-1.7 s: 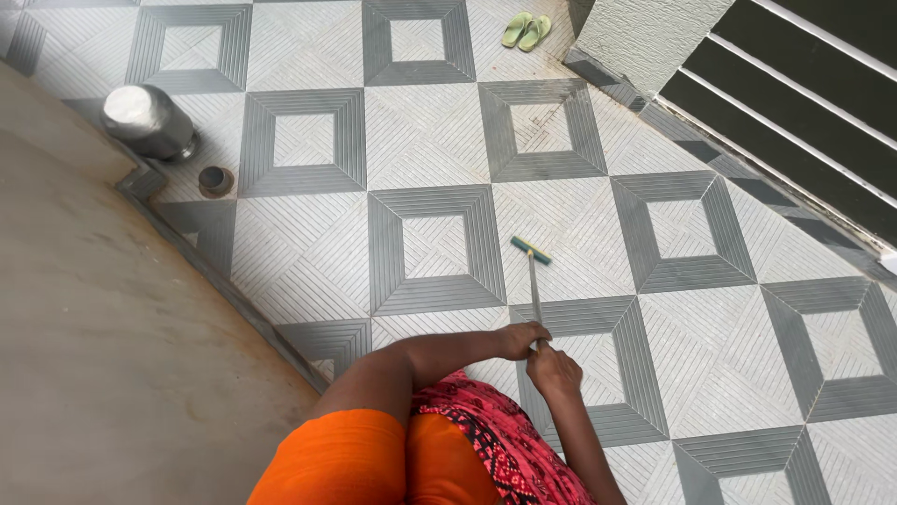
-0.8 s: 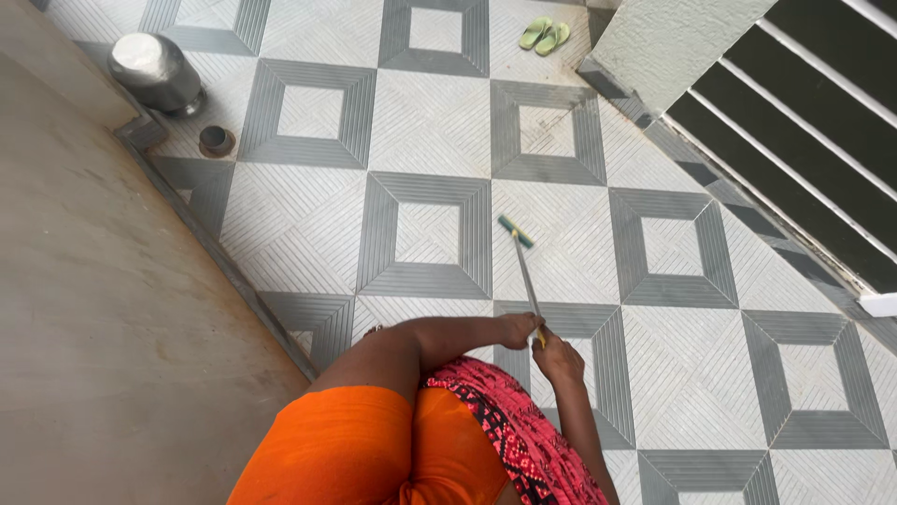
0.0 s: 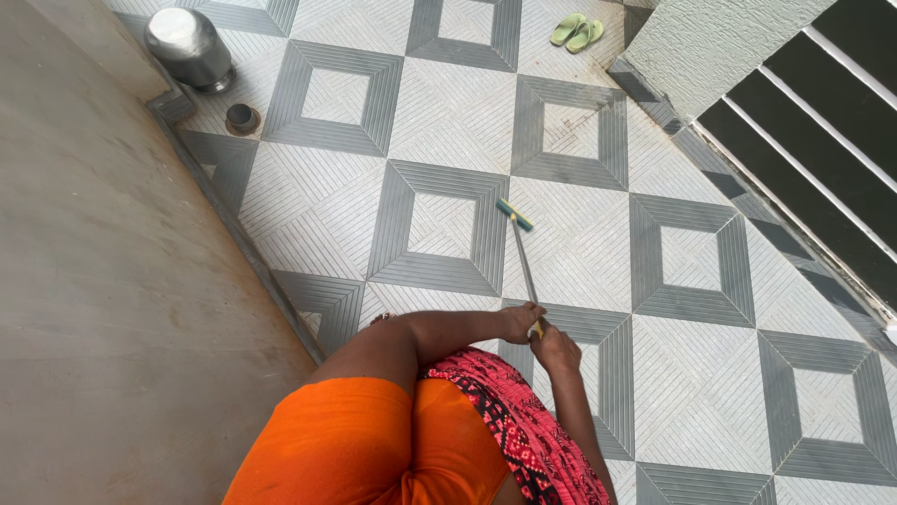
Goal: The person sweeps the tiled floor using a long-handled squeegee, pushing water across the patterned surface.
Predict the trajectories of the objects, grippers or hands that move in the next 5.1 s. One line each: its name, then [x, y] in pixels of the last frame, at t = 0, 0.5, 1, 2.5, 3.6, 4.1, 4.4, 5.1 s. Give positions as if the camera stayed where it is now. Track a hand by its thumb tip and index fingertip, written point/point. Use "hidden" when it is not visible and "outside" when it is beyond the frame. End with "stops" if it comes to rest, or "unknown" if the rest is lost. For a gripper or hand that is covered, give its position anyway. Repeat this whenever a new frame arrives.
long-handled green and yellow squeegee: [526, 267] [523, 287] [521, 284] [487, 265] [454, 212] [443, 216] [431, 211] [424, 199]
left hand: [529, 343]/[546, 311] [532, 343]/[550, 322] [527, 349]/[550, 337] [522, 319]/[532, 308] [482, 279]/[495, 263] [488, 263]/[490, 249] [484, 267]/[487, 253] [481, 250]/[485, 239]
right hand: [534, 333]/[539, 318] [542, 343]/[548, 331] [536, 353]/[543, 336] [532, 334]/[534, 314] [483, 284]/[484, 262] [482, 266]/[484, 250] [480, 265]/[480, 245] [483, 249]/[485, 234]

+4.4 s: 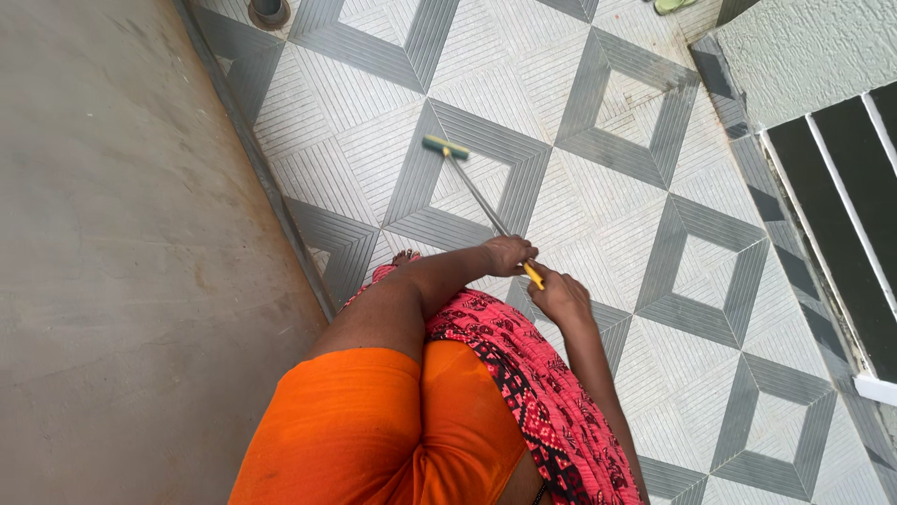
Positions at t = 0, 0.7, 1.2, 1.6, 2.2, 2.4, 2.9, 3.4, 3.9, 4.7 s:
long-handled green and yellow squeegee: [484, 203] [477, 187] [515, 170] [540, 196] [589, 197] [619, 193] [659, 213] [667, 198] [646, 159] [629, 109]
left hand: [524, 272]/[529, 258] [525, 254]/[530, 242] [526, 242]/[541, 223] [531, 259]/[545, 248] [549, 251]/[580, 229] [572, 243]/[601, 223] [623, 271]/[649, 266] [643, 261]/[660, 250] [622, 225]/[643, 214] [607, 181]/[630, 160]
right hand: [529, 285]/[531, 259] [533, 264]/[537, 246] [525, 250]/[536, 234] [537, 266]/[548, 255] [567, 253]/[581, 253] [586, 246]/[597, 243] [655, 276]/[654, 277] [665, 273]/[668, 258] [637, 230]/[646, 215] [635, 164]/[638, 158]

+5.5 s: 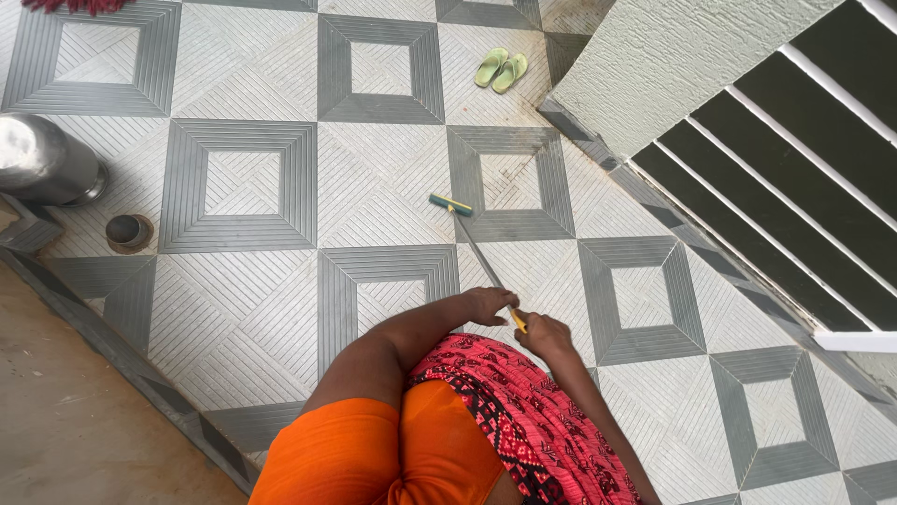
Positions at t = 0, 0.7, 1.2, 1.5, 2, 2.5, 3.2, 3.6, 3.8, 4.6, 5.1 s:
long-handled green and yellow squeegee: [481, 258] [483, 263] [473, 253] [475, 258] [466, 251] [482, 266] [519, 278] [549, 312] [581, 346] [648, 441] [617, 463]
left hand: [503, 327]/[516, 303] [517, 326]/[526, 308] [514, 314]/[521, 294] [522, 311]/[525, 294] [514, 309]/[516, 287] [531, 317]/[533, 298] [540, 335]/[548, 320] [540, 363]/[553, 355] [550, 385]/[573, 377] [580, 441]/[606, 435] [553, 457]/[586, 469]
right hand: [514, 332]/[516, 310] [525, 332]/[525, 314] [514, 321]/[516, 302] [525, 314]/[529, 296] [508, 304]/[513, 295] [530, 313]/[536, 302] [548, 336]/[553, 335] [553, 369]/[545, 376] [562, 382]/[555, 390] [589, 435]/[593, 440] [573, 465]/[580, 477]

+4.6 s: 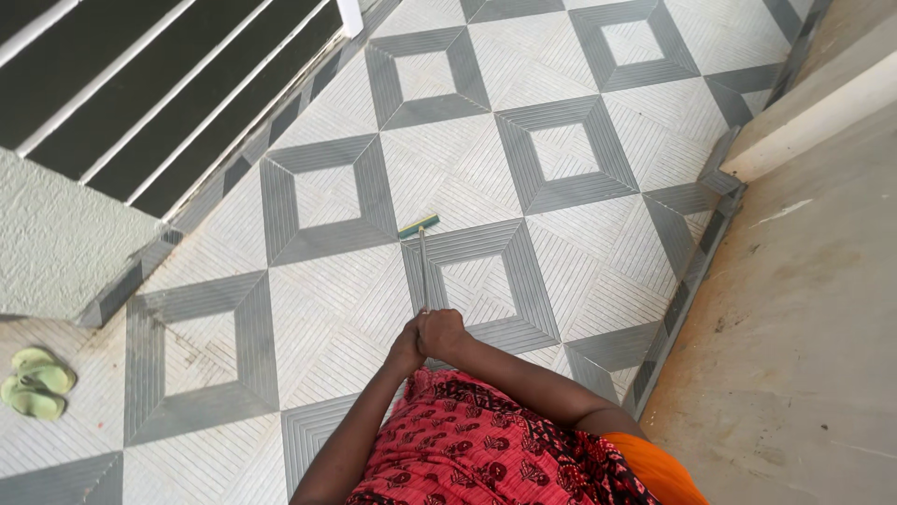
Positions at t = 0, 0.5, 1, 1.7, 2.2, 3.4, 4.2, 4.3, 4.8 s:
long-handled green and yellow squeegee: [425, 272] [444, 311] [456, 341] [465, 370] [512, 356] [592, 301] [563, 244] [555, 230] [501, 182]
left hand: [433, 339]/[427, 307] [451, 362]/[457, 330] [481, 408]/[485, 388] [505, 435]/[504, 414] [551, 425]/[547, 402] [591, 363]/[602, 320] [614, 292]/[622, 273] [605, 278]/[609, 266] [576, 217]/[563, 204]
right hand: [423, 336]/[430, 326] [442, 375]/[456, 357] [484, 424]/[488, 400] [503, 462]/[510, 432] [551, 447]/[561, 414] [620, 357]/[622, 333] [643, 300]/[638, 285] [621, 283]/[620, 269] [585, 214]/[578, 199]

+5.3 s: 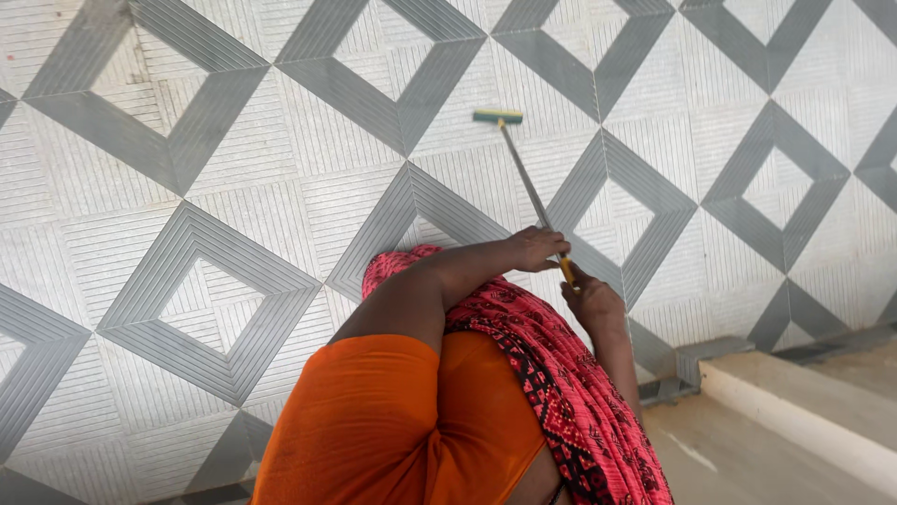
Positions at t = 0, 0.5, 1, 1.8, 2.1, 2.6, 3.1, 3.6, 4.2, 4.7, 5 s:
long-handled green and yellow squeegee: [530, 189] [512, 162] [488, 214] [439, 198] [399, 170] [371, 152] [352, 154] [321, 128] [296, 164] [279, 206] [234, 236]
left hand: [555, 270]/[568, 252] [550, 230]/[556, 208] [568, 231]/[561, 214] [525, 211]/[520, 197] [494, 194]/[488, 178] [472, 186]/[469, 169] [449, 163]/[443, 154] [418, 131]/[407, 117] [389, 141]/[365, 126] [361, 154]/[344, 147] [320, 184]/[300, 178]
right hand: [562, 284]/[570, 261] [569, 248]/[563, 218] [591, 241]/[580, 219] [531, 212]/[533, 192] [493, 202]/[492, 180] [471, 185]/[473, 165] [440, 164]/[442, 144] [417, 133]/[408, 113] [389, 144]/[369, 130] [358, 157]/[344, 141] [314, 196]/[294, 181]

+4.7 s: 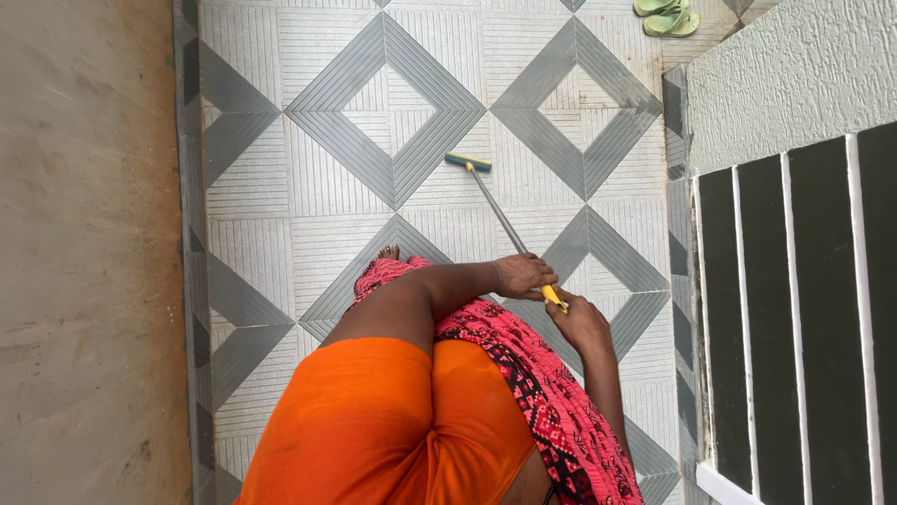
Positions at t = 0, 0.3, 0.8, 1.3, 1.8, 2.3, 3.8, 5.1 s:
long-handled green and yellow squeegee: [506, 224] [483, 179] [476, 135] [515, 46] [542, 2] outside outside outside
left hand: [542, 301]/[547, 286] [517, 259]/[522, 240] [500, 209]/[511, 191] [503, 142]/[510, 123] [546, 108]/[547, 95] [557, 71]/[564, 37] outside outside
right hand: [546, 305]/[556, 290] [515, 259]/[526, 242] [496, 200]/[506, 186] [522, 115]/[535, 103] [560, 79]/[567, 71] [561, 44]/[567, 34] outside outside

